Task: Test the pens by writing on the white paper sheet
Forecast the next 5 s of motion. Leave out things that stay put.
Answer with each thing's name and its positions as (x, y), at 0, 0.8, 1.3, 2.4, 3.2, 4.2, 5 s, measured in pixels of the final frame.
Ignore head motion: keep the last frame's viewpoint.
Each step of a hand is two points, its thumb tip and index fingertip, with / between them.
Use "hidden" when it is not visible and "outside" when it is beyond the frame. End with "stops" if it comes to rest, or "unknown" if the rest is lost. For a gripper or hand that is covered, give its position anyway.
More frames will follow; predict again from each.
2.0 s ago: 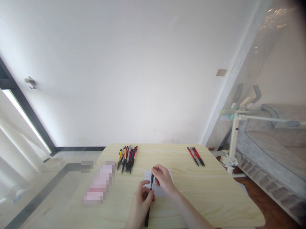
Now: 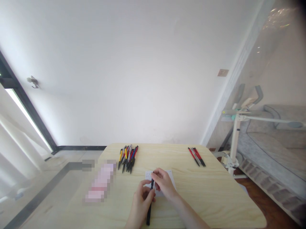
left hand: (154, 189)/(152, 184) (155, 190)/(152, 184) (155, 190)/(152, 184) (154, 191)/(152, 185) (155, 191)/(152, 186) (155, 191)/(151, 194) (155, 191)/(151, 194)

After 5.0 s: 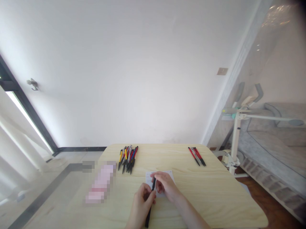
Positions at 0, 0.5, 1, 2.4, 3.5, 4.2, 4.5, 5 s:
left hand: (155, 191)/(151, 195) (156, 191)/(152, 195) (156, 191)/(152, 196) (156, 191)/(152, 195) (156, 191)/(153, 195) (156, 192)/(153, 195) (156, 190)/(154, 196) (129, 180)/(129, 186)

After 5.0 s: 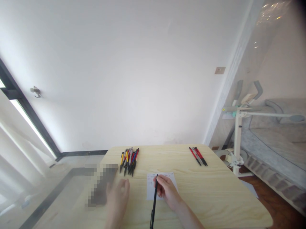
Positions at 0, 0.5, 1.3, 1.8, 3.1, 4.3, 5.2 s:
left hand: (130, 182)/(130, 189) (127, 179)/(128, 184) (157, 195)/(157, 207) (157, 195)/(156, 207) stops

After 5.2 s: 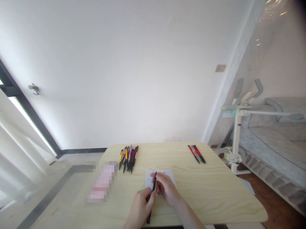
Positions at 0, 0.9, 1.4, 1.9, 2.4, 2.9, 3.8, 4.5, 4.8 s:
right hand: (157, 175)/(152, 175) (156, 177)/(155, 181) (155, 177)/(159, 181) (157, 176)/(152, 176) (157, 177)/(153, 178) (156, 178)/(154, 181) (157, 177)/(152, 176) (156, 179)/(152, 181) (156, 180)/(152, 182)

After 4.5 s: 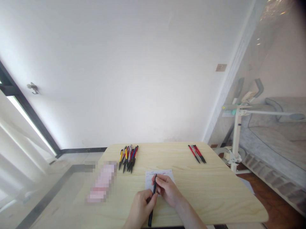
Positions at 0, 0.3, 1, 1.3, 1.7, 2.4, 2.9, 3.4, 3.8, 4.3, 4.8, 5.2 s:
black pen: (153, 200) (153, 200) (154, 197) (154, 190) (158, 188) (163, 193) (160, 191) (161, 188) (164, 182) (185, 157) (189, 157) (190, 156)
left hand: (156, 194)/(150, 206) (155, 194)/(150, 206) (156, 196)/(150, 206) (156, 191)/(152, 204) (155, 190)/(155, 200) (157, 195)/(158, 203) (157, 194)/(158, 197) (156, 190)/(158, 196) (154, 189)/(155, 184) stops
right hand: (156, 179)/(152, 181) (156, 180)/(152, 182) (155, 181)/(155, 180) (158, 176)/(159, 175) (168, 183)/(164, 182) (174, 191)/(174, 198) (171, 188)/(167, 189) (174, 181)/(172, 184) (178, 179)/(176, 181) (191, 163)/(186, 159) (193, 162)/(189, 159) (193, 162)/(189, 159)

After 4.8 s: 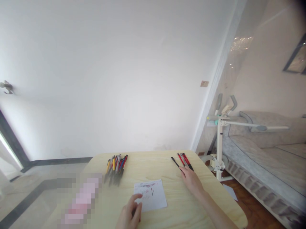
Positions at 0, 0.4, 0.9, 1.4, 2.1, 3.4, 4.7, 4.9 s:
left hand: (142, 202)/(143, 198) (142, 202)/(143, 199) (142, 202)/(143, 199) (142, 202)/(143, 198) (142, 202)/(143, 200) (142, 203)/(144, 203) (139, 203)/(138, 217) (140, 204)/(138, 218)
right hand: (183, 172)/(178, 168) (183, 171)/(178, 169) (182, 170)/(179, 165) (183, 168)/(180, 165) (183, 168)/(182, 165) (183, 168)/(183, 168) (150, 172)/(149, 173) (145, 174)/(143, 176)

